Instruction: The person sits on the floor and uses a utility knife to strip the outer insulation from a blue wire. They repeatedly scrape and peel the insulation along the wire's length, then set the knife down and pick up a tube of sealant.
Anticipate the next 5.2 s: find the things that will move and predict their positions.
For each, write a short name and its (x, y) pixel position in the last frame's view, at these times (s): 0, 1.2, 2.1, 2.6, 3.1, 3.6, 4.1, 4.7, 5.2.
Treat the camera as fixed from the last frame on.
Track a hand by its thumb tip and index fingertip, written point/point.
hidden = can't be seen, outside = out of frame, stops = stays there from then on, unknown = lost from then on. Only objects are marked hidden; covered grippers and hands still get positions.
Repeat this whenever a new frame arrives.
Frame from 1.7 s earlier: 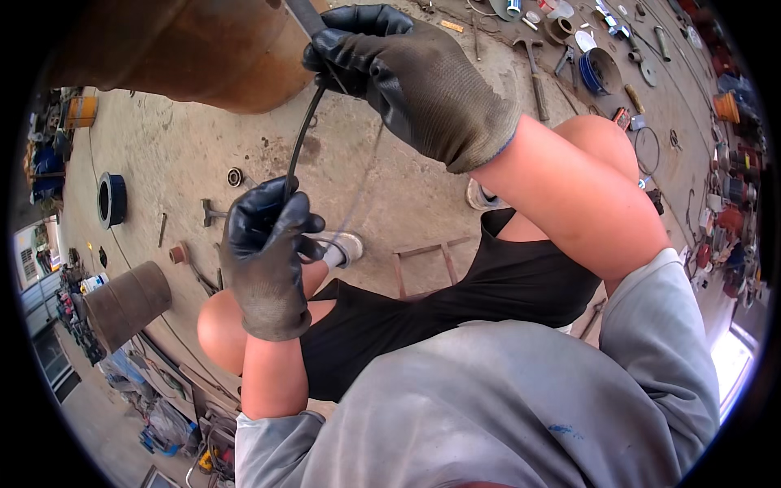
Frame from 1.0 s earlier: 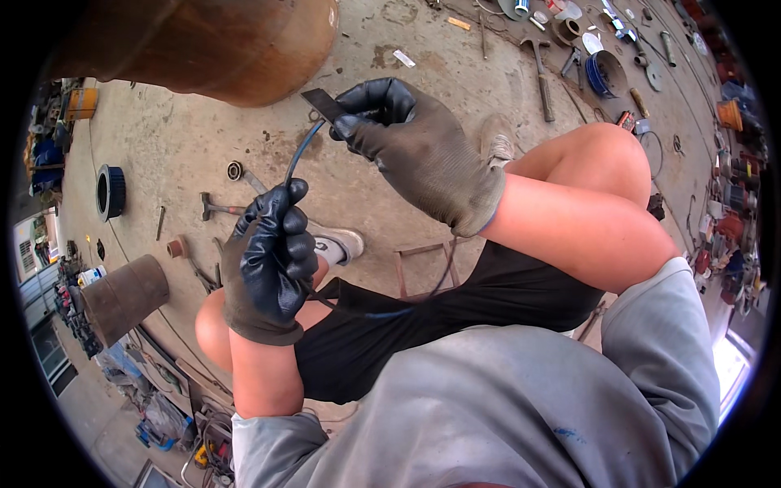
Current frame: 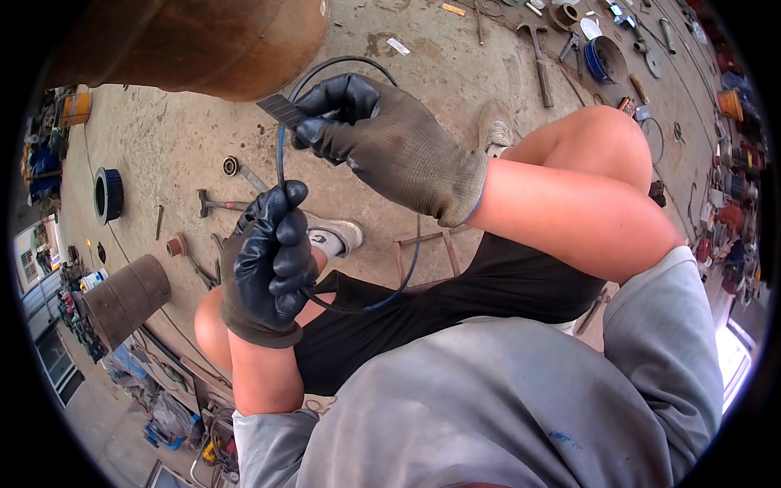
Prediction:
thin black and blue wire loop: (281, 154) (276, 163) (286, 162) (286, 173) (286, 166) (290, 160) (290, 171) stops
dark utility knife blade: (287, 113) (273, 132) (279, 119) (274, 146) (279, 135) (293, 114) (283, 135) stops
left hand: (262, 200)/(294, 187) (259, 203)/(293, 192) (265, 206)/(295, 194) (267, 205)/(295, 195) (267, 207)/(296, 186) (269, 202)/(285, 164) (271, 201)/(292, 171) (288, 212)/(288, 171) (277, 207)/(289, 169)
right hand: (300, 137)/(304, 117) (294, 147)/(293, 129) (304, 134)/(307, 116) (296, 156)/(297, 141) (302, 149)/(304, 133) (309, 131)/(313, 116) (304, 149)/(307, 132) (301, 147)/(306, 133) (308, 149)/(310, 134)

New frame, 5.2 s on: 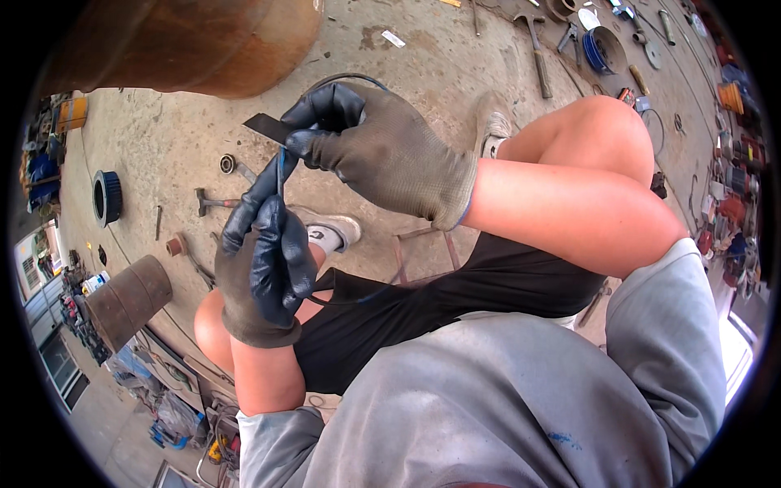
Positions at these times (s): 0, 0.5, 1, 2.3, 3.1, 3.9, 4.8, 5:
thin black and blue wire loop: (281, 171) (276, 173) (272, 187) (261, 175) (261, 173) (260, 187) stops
dark utility knife blade: (273, 129) (270, 132) (261, 161) (272, 151) (273, 133) (259, 163) (261, 154) (263, 154)
left hand: (268, 206)/(280, 167) (266, 206)/(278, 168) (253, 216)/(264, 176) (245, 214)/(262, 161) (241, 220)/(262, 163) (242, 217)/(255, 166) (245, 216)/(261, 168) (245, 219)/(263, 169)
right hand: (297, 147)/(300, 131) (291, 153)/(291, 141) (288, 169)/(283, 153) (281, 165)/(285, 157) (285, 148)/(288, 134) (289, 173)/(291, 160) stops

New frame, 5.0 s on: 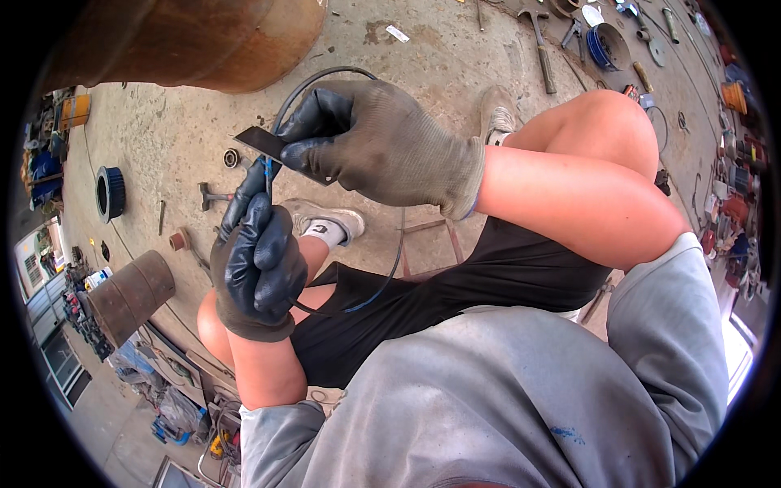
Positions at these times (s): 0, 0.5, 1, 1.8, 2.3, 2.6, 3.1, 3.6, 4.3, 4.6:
thin black and blue wire loop: (269, 173) (265, 172) (266, 177) (261, 173) (265, 177) (267, 160) (272, 149) (283, 127) (303, 73) (225, 132)
dark utility knife blade: (267, 143) (264, 140) (263, 149) (260, 144) (262, 152) (283, 110) (259, 77) (286, 8) outside outside
left hand: (249, 208)/(267, 159) (245, 214)/(263, 159) (246, 210)/(265, 159) (238, 210)/(263, 164) (242, 207)/(257, 165) (248, 203)/(274, 165) (243, 156)/(286, 153) (260, 153)/(233, 130) (289, 155)/(286, 134) (243, 221)/(237, 201)
right hand: (295, 164)/(294, 149) (290, 161)/(288, 145) (290, 169)/(291, 152) (287, 165)/(285, 144) (289, 168)/(292, 148) (289, 126)/(293, 123) (266, 74)/(260, 88) (291, 5)/(286, 10) outside outside

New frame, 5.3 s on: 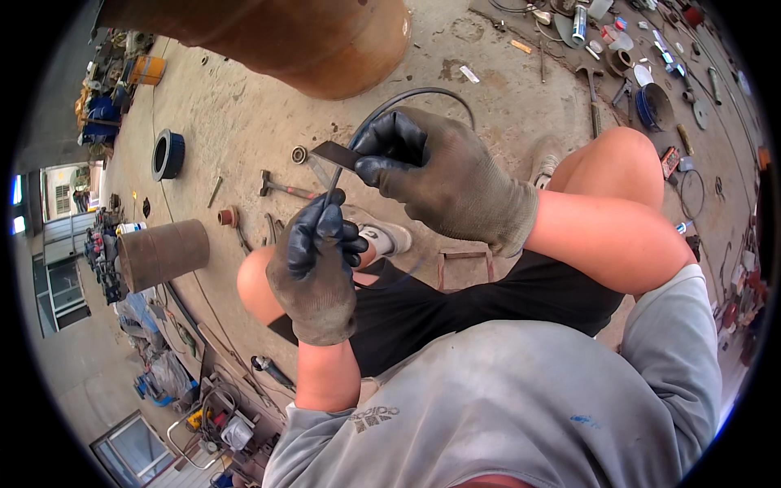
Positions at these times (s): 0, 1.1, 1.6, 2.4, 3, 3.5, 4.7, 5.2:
thin black and blue wire loop: (334, 181) (356, 141) (353, 144) (352, 152) (349, 156) (352, 149) (351, 148) (362, 136)
dark utility knife blade: (340, 155) (366, 107) (361, 110) (355, 128) (354, 131) (358, 119) (365, 117) (346, 160)
left hand: (329, 214)/(331, 198) (350, 173)/(351, 158) (348, 177)/(349, 163) (350, 179)/(348, 166) stops
right hand: (354, 167)/(371, 162) (388, 127)/(391, 117) (381, 130)/(389, 118) (378, 144)/(383, 131) (374, 144)/(380, 134) (378, 138)/(381, 128) (379, 136)/(381, 127) (368, 170)/(372, 160)

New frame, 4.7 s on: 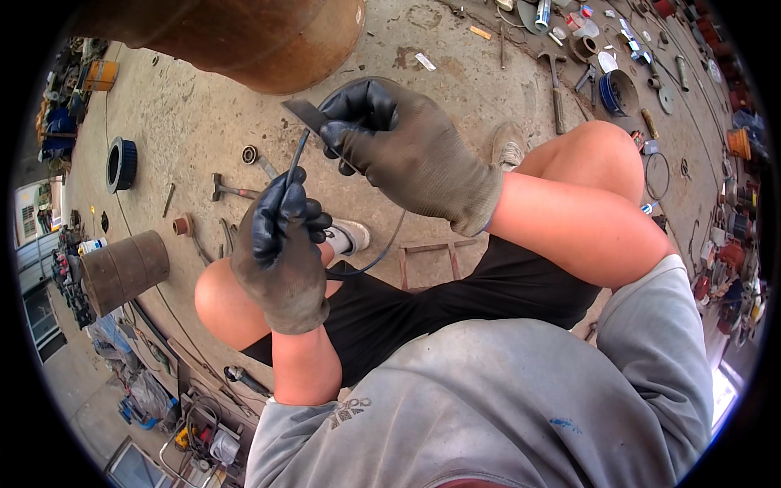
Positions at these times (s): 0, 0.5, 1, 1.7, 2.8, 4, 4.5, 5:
thin black and blue wire loop: (298, 152) (310, 138) (311, 133) (299, 167) (310, 138) (309, 153) stops
dark utility knife blade: (311, 117) (293, 168) (295, 157) (299, 142) (321, 58) (313, 95) stops
left hand: (289, 193)/(291, 176) (294, 191)/(292, 175) (296, 189)/(294, 175) (304, 192)/(300, 175) (304, 194)/(302, 181) (288, 205)/(312, 195) stops
right hand: (328, 139)/(330, 127) (317, 178)/(322, 166) (321, 167)/(324, 154) (321, 162)/(331, 154) (333, 67)/(332, 72) (333, 113)/(339, 108) (331, 114)/(339, 111) (329, 120)/(337, 118)

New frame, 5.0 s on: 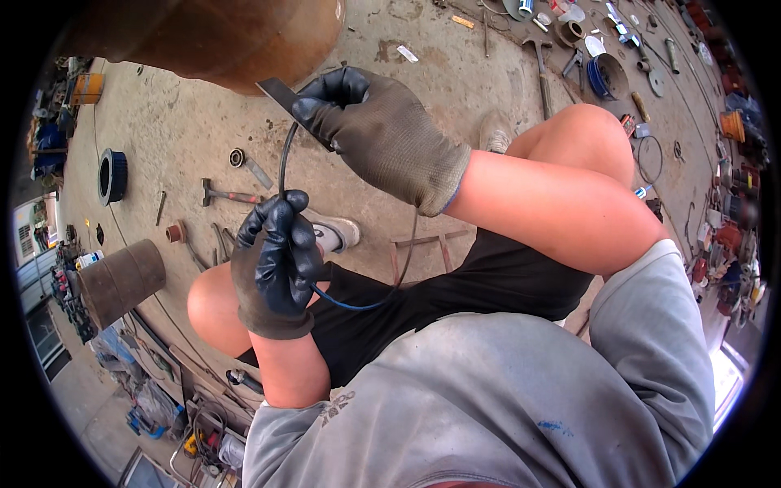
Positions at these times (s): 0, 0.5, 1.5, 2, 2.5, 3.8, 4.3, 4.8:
thin black and blue wire loop: (284, 156) (269, 160) (298, 162) (292, 164) (310, 171) (303, 177) (305, 175) (357, 271)
dark utility knife blade: (287, 100) (273, 117) (286, 98) (282, 127) (318, 143) (306, 156) (309, 151) (303, 159)
left hand: (269, 209)/(291, 196) (270, 211)/(293, 199) (291, 207)/(303, 196) (285, 196)/(281, 185) (300, 198)/(301, 184) stops
right hand: (298, 120)/(308, 117) (291, 132)/(299, 132) (306, 110)/(309, 117) (315, 141)/(319, 138) (336, 159)/(345, 146) (325, 169)/(329, 154) stops

